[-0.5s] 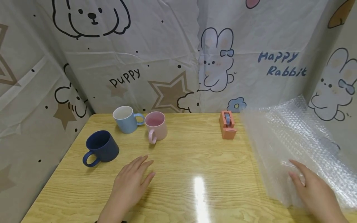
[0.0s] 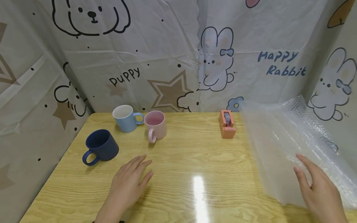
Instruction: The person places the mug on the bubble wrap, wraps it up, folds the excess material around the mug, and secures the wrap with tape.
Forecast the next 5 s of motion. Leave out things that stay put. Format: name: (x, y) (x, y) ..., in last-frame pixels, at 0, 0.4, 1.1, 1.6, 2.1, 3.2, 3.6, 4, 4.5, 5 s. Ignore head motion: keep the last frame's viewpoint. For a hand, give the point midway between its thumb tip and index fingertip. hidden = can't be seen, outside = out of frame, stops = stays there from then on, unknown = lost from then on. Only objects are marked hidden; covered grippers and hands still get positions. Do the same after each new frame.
clear bubble wrap sheet: (296, 151) (295, 152) (293, 137) (291, 125) (284, 115) (190, 185) (187, 185) stops
left hand: (150, 166) (148, 167) (145, 168) (142, 168) (140, 169) (124, 169) (129, 172) (132, 185) (131, 188) (131, 181)

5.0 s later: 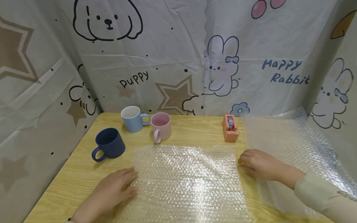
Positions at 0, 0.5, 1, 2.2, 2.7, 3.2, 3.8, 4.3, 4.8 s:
pink mug: (161, 126) (161, 126) (162, 126) (161, 123) (162, 129) (167, 143) (180, 164) (188, 174) (188, 173)
left hand: (136, 178) (147, 142) (157, 134) (154, 132) (152, 139) (153, 155) (161, 172) (168, 179) (170, 175)
right hand: (235, 163) (235, 171) (233, 180) (227, 181) (228, 181) (229, 183) (226, 183) stops

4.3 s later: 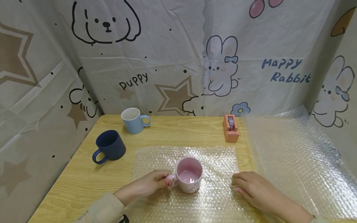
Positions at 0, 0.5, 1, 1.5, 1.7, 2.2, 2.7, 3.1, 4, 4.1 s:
left hand: (168, 180) (171, 176) (163, 171) (159, 170) (157, 170) (157, 173) (157, 171) (157, 171) (154, 173) (153, 173)
right hand: (227, 184) (227, 184) (226, 171) (222, 149) (221, 147) (222, 147) (220, 146) (208, 147) (186, 170) (187, 172)

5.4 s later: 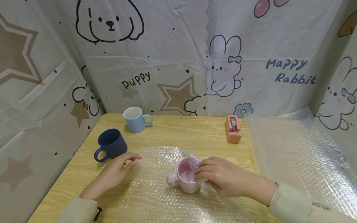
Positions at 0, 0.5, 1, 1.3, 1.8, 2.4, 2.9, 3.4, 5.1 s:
clear bubble wrap sheet: (181, 189) (181, 188) (181, 188) (182, 188) (185, 191) (186, 192) stops
left hand: (137, 158) (142, 150) (142, 151) (147, 151) (168, 157) (178, 164) (182, 176) (181, 178) outside

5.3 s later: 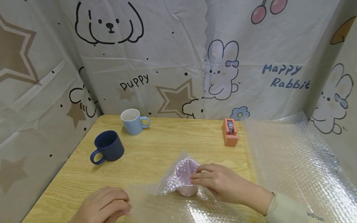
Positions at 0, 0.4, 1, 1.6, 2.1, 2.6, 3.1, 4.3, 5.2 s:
clear bubble wrap sheet: (186, 195) (193, 191) (193, 192) (194, 192) stops
left hand: (129, 206) (156, 176) (183, 164) (186, 164) (186, 167) (182, 183) stops
right hand: (193, 180) (193, 180) (193, 181) (194, 180) (195, 180) (196, 180) (202, 181) outside (218, 216)

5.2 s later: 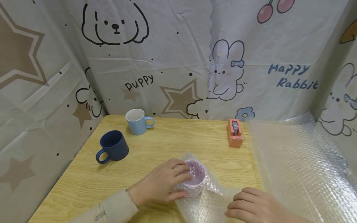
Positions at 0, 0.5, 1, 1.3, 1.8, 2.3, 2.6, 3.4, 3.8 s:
clear bubble wrap sheet: (201, 194) (195, 187) (193, 186) stops
left hand: (187, 183) (187, 183) (183, 185) (180, 177) (177, 175) (183, 183) (184, 183) stops
right hand: (223, 217) (199, 178) (186, 165) (184, 165) (184, 165) (184, 165) (185, 162) (213, 137) (224, 129)

